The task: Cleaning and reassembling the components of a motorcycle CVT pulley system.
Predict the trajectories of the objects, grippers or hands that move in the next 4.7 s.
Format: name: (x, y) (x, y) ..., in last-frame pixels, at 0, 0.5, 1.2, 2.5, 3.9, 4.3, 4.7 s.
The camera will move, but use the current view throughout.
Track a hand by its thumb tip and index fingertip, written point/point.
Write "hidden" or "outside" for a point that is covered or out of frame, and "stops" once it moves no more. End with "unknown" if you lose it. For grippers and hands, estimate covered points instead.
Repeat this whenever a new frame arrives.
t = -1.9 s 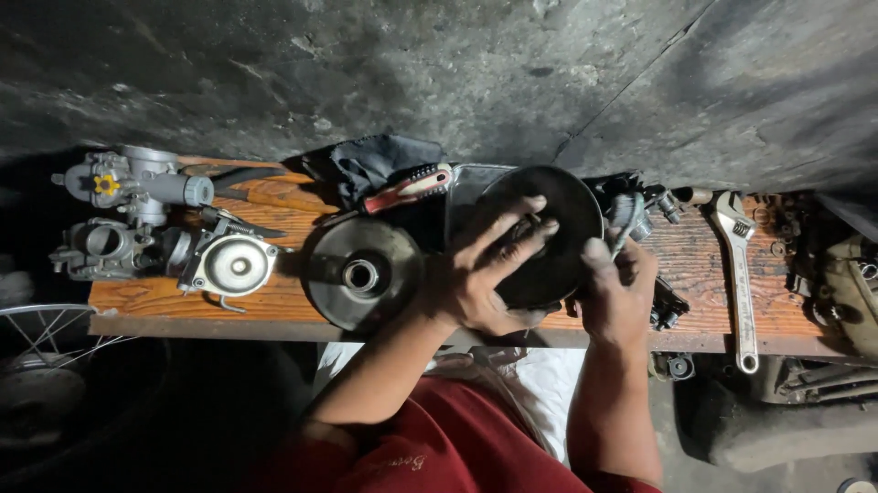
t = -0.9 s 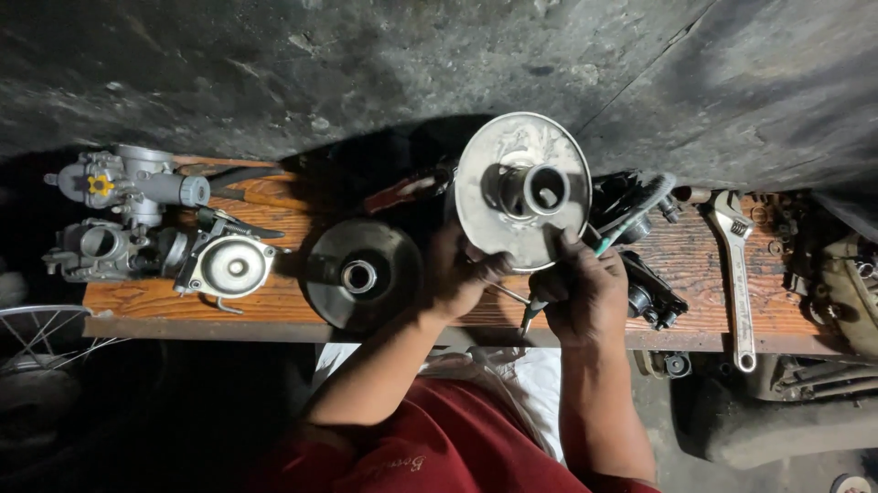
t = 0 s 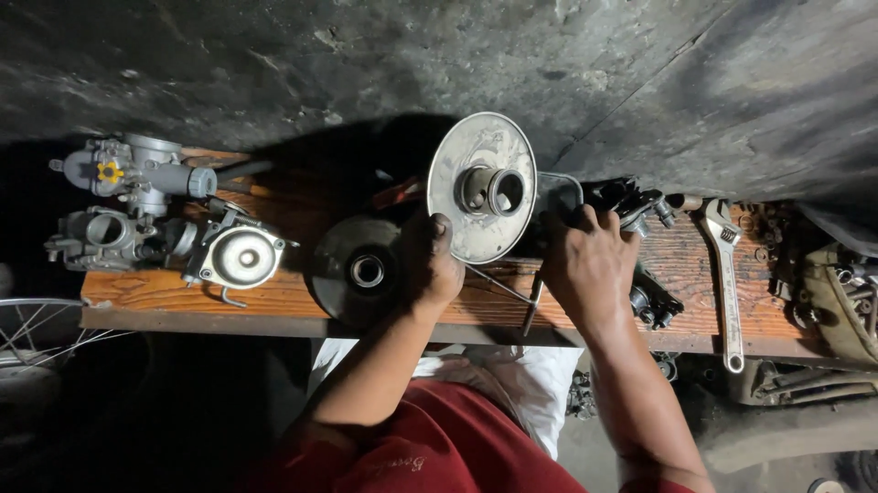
metal pulley half with tubular hub: (481, 188) (497, 202) (521, 243) (520, 248) (500, 223) (487, 211) (483, 199)
teal and white toothbrush: (565, 214) (590, 182) (551, 194) (581, 188) (577, 200) (566, 240) (533, 269)
left hand: (451, 209)/(451, 229) (453, 194)/(454, 205) (469, 210)/(468, 212) (463, 233)/(480, 226) (466, 215)/(463, 215) (438, 218)/(437, 212) (431, 212)/(455, 195)
right hand: (579, 245)/(575, 243) (602, 205)/(602, 180) (586, 203)/(581, 197) (626, 221)/(610, 178) (608, 220)/(601, 207) (583, 264)/(587, 257) (555, 284)/(552, 286)

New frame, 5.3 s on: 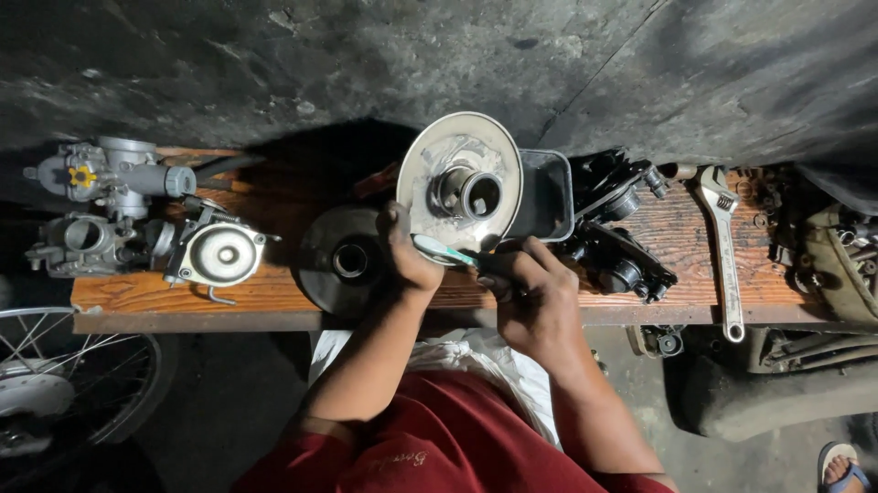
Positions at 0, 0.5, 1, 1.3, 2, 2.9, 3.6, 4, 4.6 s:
metal pulley half with tubular hub: (460, 188) (464, 194) (441, 187) (453, 186) (448, 184) (462, 190) (454, 187) (468, 195) (485, 206)
teal and white toothbrush: (460, 256) (460, 231) (478, 255) (478, 239) (500, 236) (527, 203) (553, 186) (529, 175) (514, 162)
left hand: (406, 197)/(427, 212) (401, 226)/(421, 220) (387, 206)/(407, 189) (401, 201)/(409, 183) (395, 195)/(398, 179) (397, 186)/(407, 171) (385, 181)/(405, 162) (421, 187)/(439, 172) (422, 212)/(437, 189)
right hand: (477, 269)/(479, 276) (480, 247)/(487, 256) (501, 268)/(495, 266) (500, 255)/(495, 249) (522, 250)/(513, 254) (548, 217)/(555, 222) (556, 231)/(557, 212) (555, 187)/(559, 185) (554, 162)/(551, 166)

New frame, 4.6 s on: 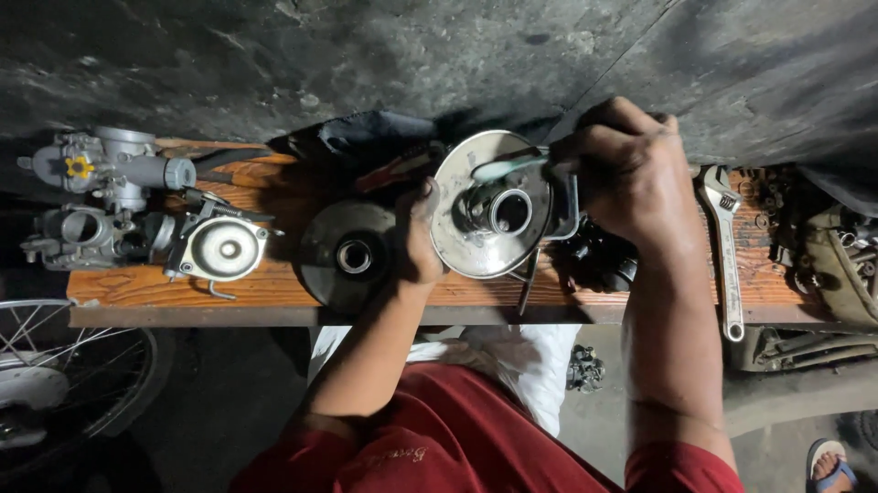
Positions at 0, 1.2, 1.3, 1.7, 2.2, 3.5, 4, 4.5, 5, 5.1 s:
metal pulley half with tubular hub: (491, 204) (487, 202) (481, 202) (482, 197) (483, 197) (480, 191) (471, 185) (482, 183) (551, 172) (553, 173)
teal and white toothbrush: (525, 160) (500, 158) (481, 166) (550, 151) (551, 164) (469, 206) (516, 238) (594, 164) (575, 205) (563, 208)
left hand: (428, 209)/(443, 185) (445, 173)/(447, 170) (445, 169)/(451, 169) (439, 169)/(453, 173) (421, 184)/(449, 160) (423, 170)/(443, 164) (411, 171)/(433, 155) (436, 201)/(458, 187) (542, 241)/(545, 167) (542, 244)/(548, 169)
right hand: (565, 161)/(564, 165) (533, 158)/(544, 155) (511, 162)/(523, 161) (584, 169)/(600, 159) (605, 194)/(600, 176) (507, 239)/(501, 230) (552, 288)/(559, 281) (614, 200)/(616, 187) (584, 227)/(595, 212) (579, 227)/(584, 216)

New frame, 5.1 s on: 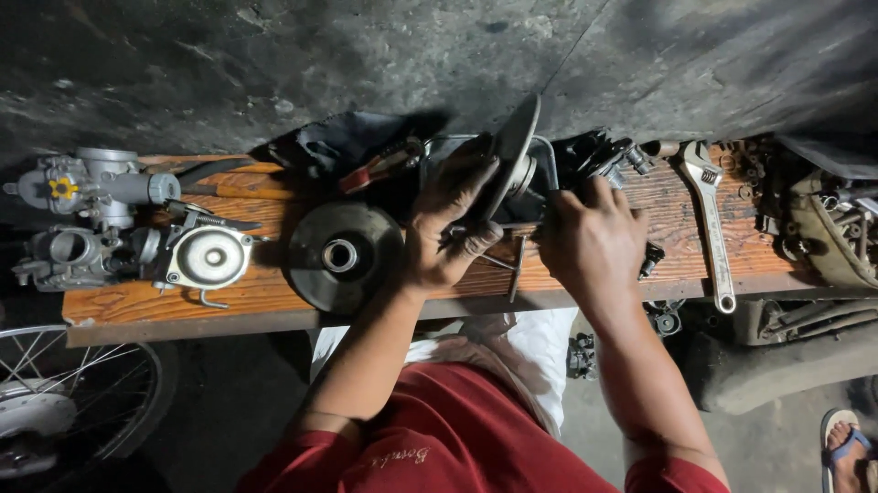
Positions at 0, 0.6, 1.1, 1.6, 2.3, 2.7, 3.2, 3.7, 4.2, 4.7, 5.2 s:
metal pulley half with tubular hub: (509, 163) (473, 155) (457, 149) (436, 151) (441, 153) (434, 152) (436, 148) (443, 158) (459, 169) (442, 165) (458, 174)
teal and white toothbrush: (538, 197) (564, 159) (532, 154) (456, 232) (452, 228) (498, 201) (466, 239) (525, 168) (457, 164) (525, 164) (503, 148)
left hand: (505, 234)/(505, 159) (451, 200)/(442, 143) (412, 193)/(411, 166) (367, 203)/(385, 156) (387, 208)/(406, 173) (370, 195)/(388, 156) (372, 195)/(386, 160) (375, 190)/(389, 161) (396, 180)/(418, 153) (387, 187)/(401, 163) (398, 183)/(412, 156)
right hand: (555, 214)/(559, 203) (580, 191)/(585, 180) (545, 200)/(556, 160) (472, 270)/(469, 262) (473, 252)/(472, 249) (513, 233)/(507, 226) (484, 265)/(483, 262) (541, 200)/(535, 195) (512, 179)/(489, 177) (550, 188)/(549, 191) (534, 169)/(525, 170)

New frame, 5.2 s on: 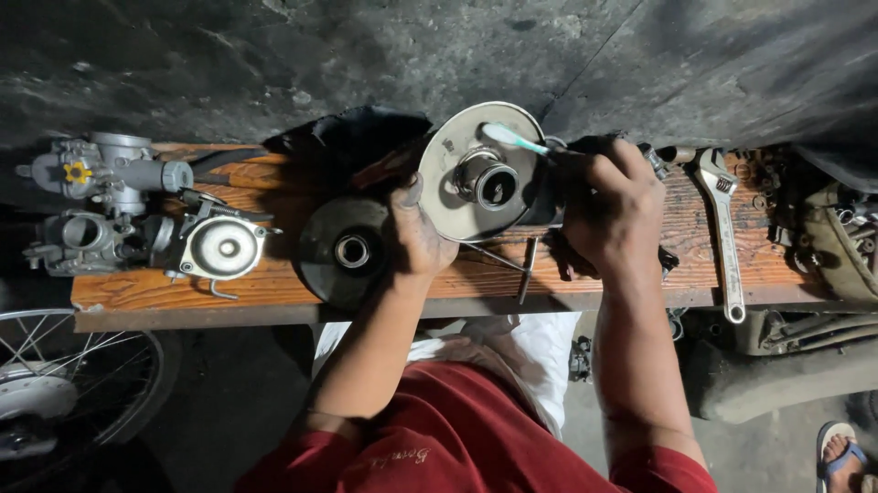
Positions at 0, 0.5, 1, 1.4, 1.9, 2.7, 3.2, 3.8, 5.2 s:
metal pulley half with tubular hub: (481, 171) (492, 182) (492, 182) (472, 167) (460, 157) (461, 150) (462, 150) (462, 151) (520, 159)
teal and white toothbrush: (532, 147) (486, 181) (532, 163) (525, 217) (487, 209) (543, 183) (523, 194) (492, 230) (647, 191)
left hand: (421, 179)/(436, 152) (431, 186)/(451, 170) (427, 188)/(444, 166) (401, 185)/(419, 158) (397, 178)/(416, 157) (445, 212)/(435, 187) (415, 180)/(414, 160) (416, 183)/(413, 162) (532, 236)/(535, 194)
right hand: (563, 168)/(555, 170) (544, 216)/(523, 187) (581, 201)/(566, 183) (562, 246)/(558, 239) (517, 232)/(508, 230) (577, 213)/(574, 197) (544, 214)/(544, 221) (514, 250)/(514, 264) (587, 185)/(579, 184)

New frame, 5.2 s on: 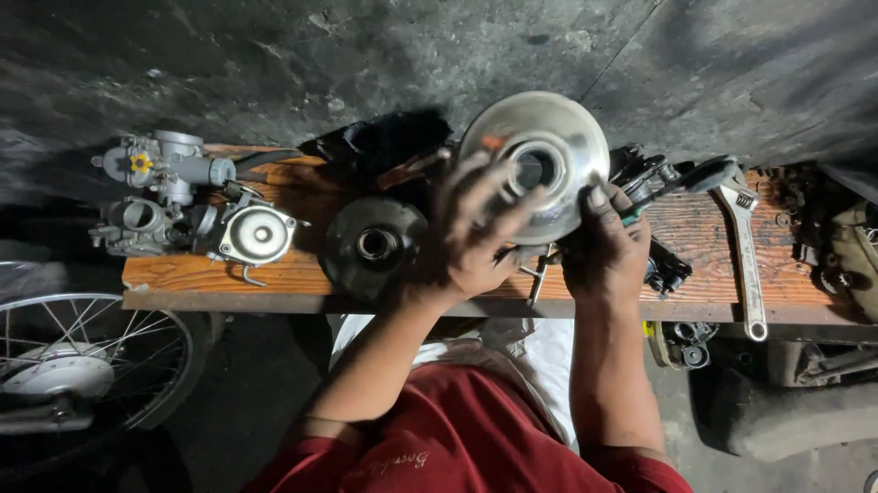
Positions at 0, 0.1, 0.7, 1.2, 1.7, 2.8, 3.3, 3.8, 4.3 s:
metal pulley half with tubular hub: (535, 166) (540, 167) (509, 179) (472, 188) (462, 189) (440, 195) (452, 186) (430, 191) (296, 219)
teal and white toothbrush: (653, 197) (664, 193) (626, 183) (552, 164) (544, 165) hidden hidden (526, 217) (526, 217)
left hand: (543, 238)/(545, 194) (551, 241)/(494, 158) (527, 264)/(498, 181) (474, 259)/(451, 178) (470, 258)/(441, 180) (475, 266)/(424, 180) (467, 245)/(460, 181) (455, 253)/(441, 185) (342, 301)/(234, 213)
right hand: (599, 194)/(592, 193) (609, 191)/(602, 195) (572, 191)/(565, 208) (576, 210)/(583, 182) (559, 212)/(565, 177) (524, 193)/(531, 171) (535, 211)/(508, 212) (472, 228)/(471, 234) (390, 275)/(377, 207)

